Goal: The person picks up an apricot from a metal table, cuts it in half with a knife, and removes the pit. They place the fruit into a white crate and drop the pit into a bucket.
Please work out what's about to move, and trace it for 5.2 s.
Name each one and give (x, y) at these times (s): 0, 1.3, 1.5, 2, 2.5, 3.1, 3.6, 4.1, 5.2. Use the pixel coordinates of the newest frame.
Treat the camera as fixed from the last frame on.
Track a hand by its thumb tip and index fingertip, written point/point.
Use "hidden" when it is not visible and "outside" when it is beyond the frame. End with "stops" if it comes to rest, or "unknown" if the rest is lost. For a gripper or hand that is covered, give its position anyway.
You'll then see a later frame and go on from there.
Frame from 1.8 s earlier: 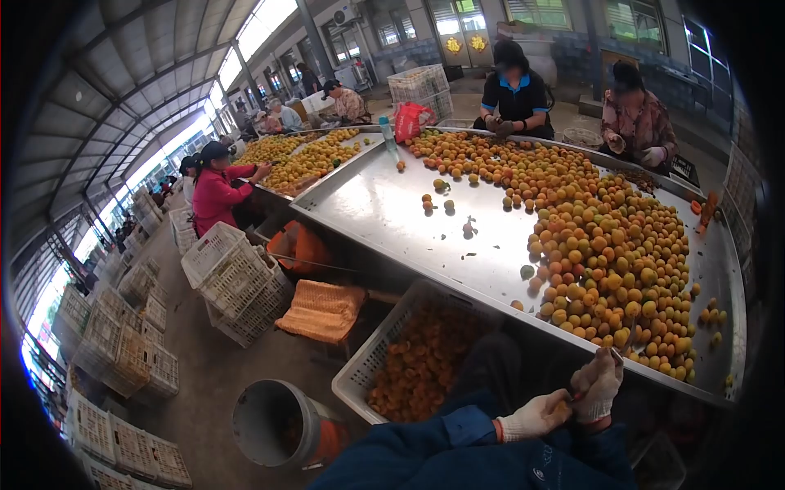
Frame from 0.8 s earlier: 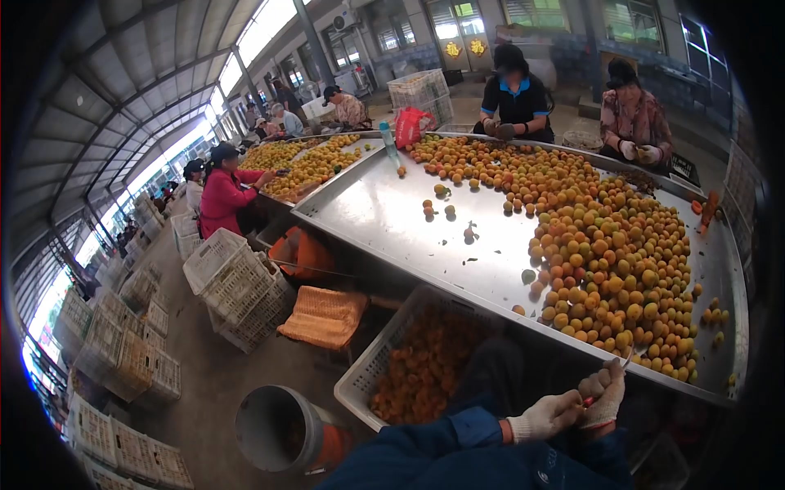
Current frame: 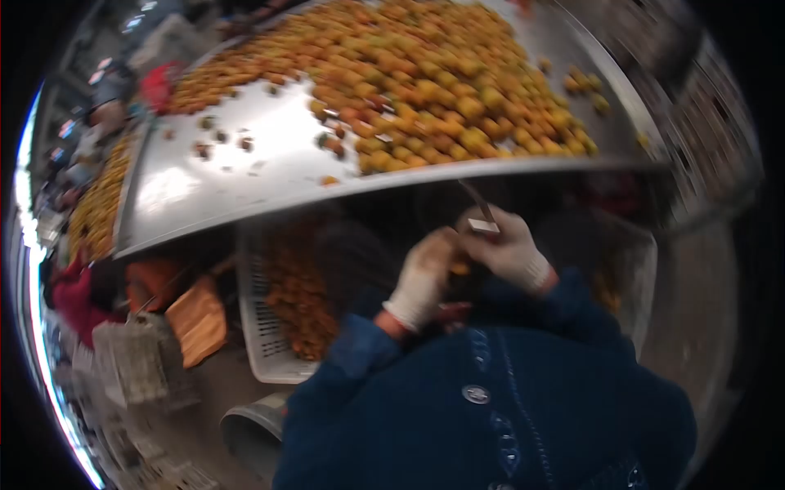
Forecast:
curved knife with red handle: (482, 220) hidden hidden hidden (462, 220) (393, 255) (394, 251) (463, 245) (538, 114)
yellow apricot: (459, 267) hidden hidden hidden (437, 236) (368, 268) (233, 436) hidden hidden
left hand: (459, 249)/(460, 241) (357, 223)/(349, 210) (356, 222)/(349, 210) (356, 220)/(348, 210) (402, 239)/(403, 220) (370, 274)/(365, 267) (233, 441)/(236, 430) (122, 309)/(125, 277) (366, 144)/(357, 148)
right hand: (462, 236)/(465, 229) (466, 212)/(460, 202) (460, 222)/(454, 214) (467, 216)/(462, 208) (461, 248)/(454, 246) (398, 279)/(392, 277) (388, 273)/(389, 273) (451, 276)/(450, 289) (524, 122)/(523, 129)

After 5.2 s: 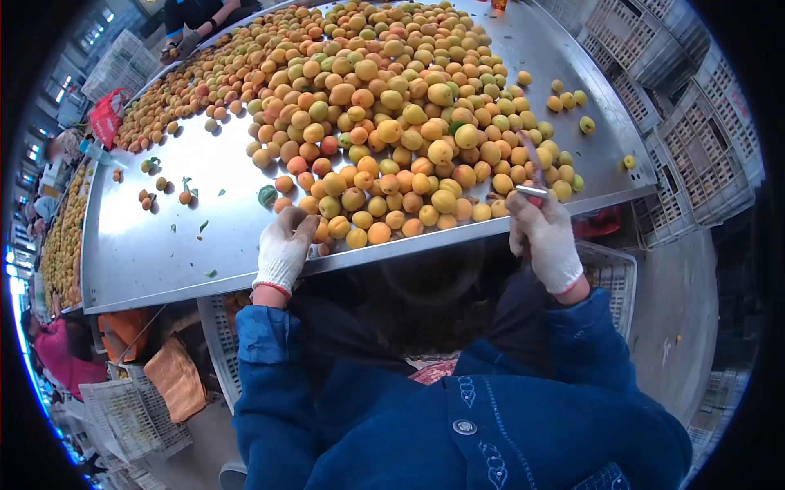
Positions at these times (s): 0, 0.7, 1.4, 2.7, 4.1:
curved knife with red handle: (532, 186) (460, 173) (374, 187) (336, 184) (344, 208)
orange apricot with red blush: hidden hidden (361, 178) hidden (309, 187)
left hand: (314, 218)/(305, 218) (400, 177)/(397, 166) (349, 181)/(367, 170) (294, 186)/(319, 181) (284, 183)/(313, 168)
right hand: (514, 200)/(511, 203) (468, 189)/(473, 170) (366, 203)/(371, 167) (327, 204)/(339, 191) (337, 224)/(347, 205)

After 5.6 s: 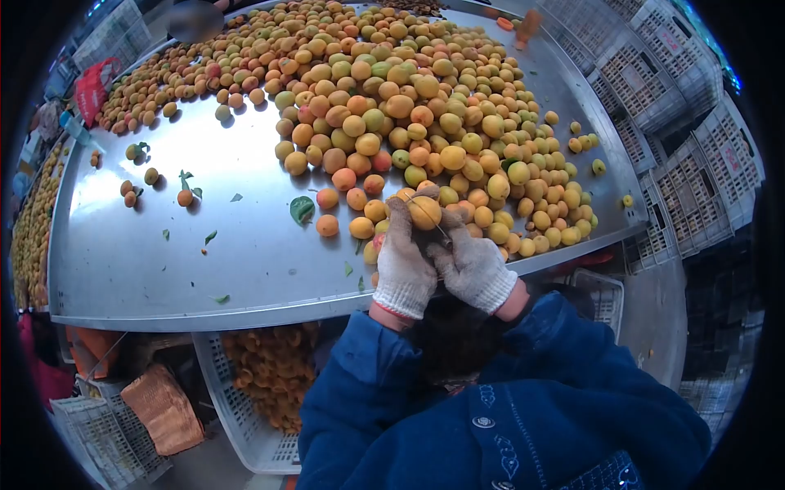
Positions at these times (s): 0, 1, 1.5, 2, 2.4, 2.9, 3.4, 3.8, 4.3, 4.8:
curved knife with red handle: (443, 236) (441, 231) (452, 229) (453, 223) (453, 218) (479, 209) (521, 151) (513, 128) (504, 184) (515, 187)
orange apricot with red blush: (423, 212) (420, 209) (430, 204) (434, 214) (446, 210) (429, 207) (428, 203) (435, 216) (459, 227) (467, 229)
left hand: (395, 198)/(432, 189) (389, 200)/(433, 194) (441, 217)/(434, 188) (440, 211)/(444, 200) (454, 219)/(448, 189) (428, 202)/(431, 181) (441, 211)/(442, 184) (457, 224)/(451, 200) (468, 234)/(460, 199) (458, 212)/(474, 211)
right hand: (432, 251)/(447, 233) (430, 249)/(442, 229) (444, 238)/(448, 209) (447, 255)/(441, 265) (463, 243)/(465, 187) (469, 221)/(465, 214) (494, 159)/(490, 159) (487, 119)/(485, 118) (506, 149)/(500, 162) (518, 149)/(513, 164)

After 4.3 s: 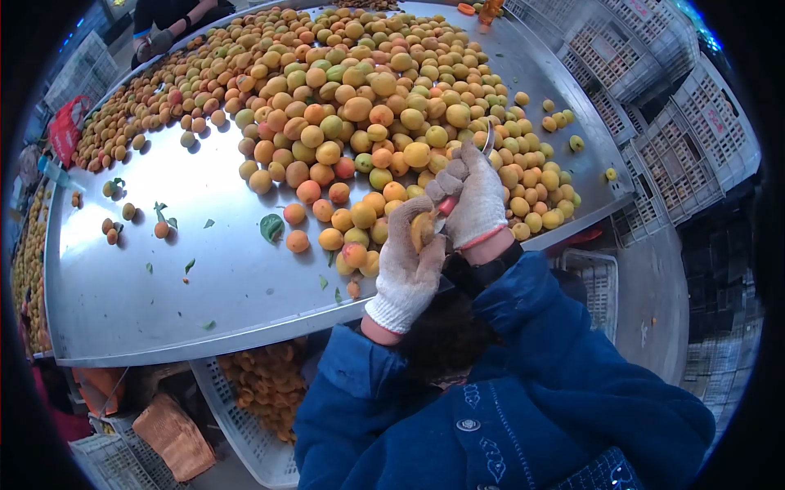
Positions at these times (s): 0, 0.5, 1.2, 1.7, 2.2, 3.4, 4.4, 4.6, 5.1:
curved knife with red handle: (469, 178) (480, 179) (490, 322) (513, 334) (527, 314) (537, 371) (519, 379) (532, 380) (517, 387)
orange apricot with red blush: (422, 230) (432, 231) (274, 338) hidden hidden hidden hidden hidden hidden
small red-orange apricot: hidden hidden hidden hidden (406, 272) (512, 373) (514, 392) (515, 392) (506, 383)
left hand: (433, 236)/(420, 201) (420, 215)/(439, 211) (249, 314)/(262, 298) (349, 280)/(333, 252) (406, 283)/(401, 251) (495, 378)/(519, 351) (514, 401)/(514, 373) (521, 398)/(518, 370) (491, 400)/(505, 351)
right hand: (467, 140)/(462, 155) (479, 139)/(475, 156) (481, 330)/(480, 340) (512, 348)/(505, 355) (527, 327)/(518, 336) (539, 390)/(530, 380) (518, 398)/(508, 391) (538, 384)/(527, 406) (520, 401)/(508, 403)

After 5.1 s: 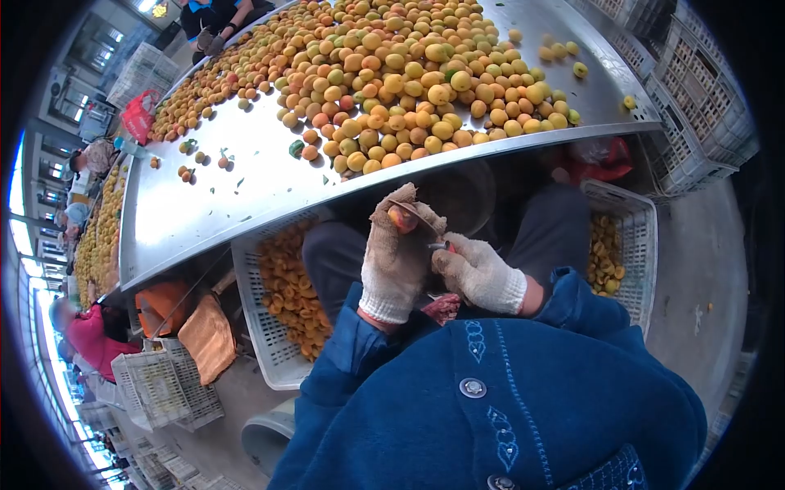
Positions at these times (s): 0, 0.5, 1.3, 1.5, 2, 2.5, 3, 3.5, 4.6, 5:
curved knife with red handle: (434, 240) (431, 243) (435, 245) (439, 238) (439, 234) (437, 236) (438, 233) (442, 237) (420, 224) (436, 225)
small red-orange apricot: (402, 217) (404, 221) (416, 220) (417, 214) (416, 211) (413, 213) (411, 209) (414, 214) (415, 233) (423, 237)
left hand: (371, 216)/(408, 190) (379, 219)/(415, 196) (383, 211)/(422, 193) (394, 208)/(421, 188) (383, 205)/(417, 187) (375, 205)/(416, 190) (376, 207)/(415, 188) (382, 205)/(437, 208) (423, 229)/(431, 218) (427, 235)/(434, 219)
right hand: (434, 254)/(431, 263) (424, 261)/(422, 260) (424, 259)/(433, 246) (428, 258)/(435, 247) (431, 253)/(436, 238) (429, 255)/(436, 240) (431, 253)/(438, 240) (436, 253)/(435, 249) (434, 253)/(422, 258) (444, 254)/(439, 233)

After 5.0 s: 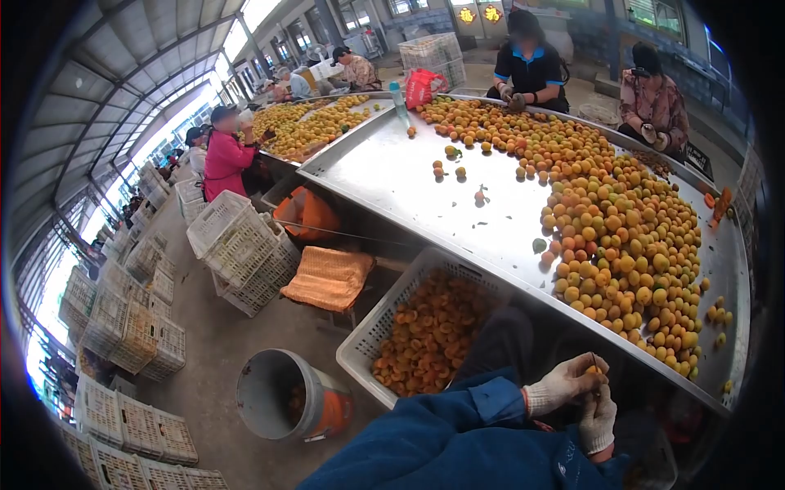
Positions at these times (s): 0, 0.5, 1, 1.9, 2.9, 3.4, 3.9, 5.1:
curved knife with red handle: (597, 374) (598, 374) (593, 373) (586, 384) hidden hidden (575, 373) (600, 382)
small red-orange apricot: (594, 374) (600, 365) (589, 363) (582, 376) (579, 381) (576, 379) (577, 375) (581, 368)
left hand: (600, 374)/(605, 369) (593, 351)/(602, 365) (590, 359)/(596, 362) (587, 383)/(592, 375) (580, 390)/(589, 378) (574, 387)/(586, 378) (574, 382)/(585, 368) (582, 369)/(591, 353)
right hand: (588, 393)/(591, 380) (584, 389)/(584, 382) (584, 387)/(586, 379) (576, 400)/(574, 396) (573, 397)/(585, 370) (563, 400)/(584, 375) (569, 391)/(582, 364) (581, 384)/(583, 376)

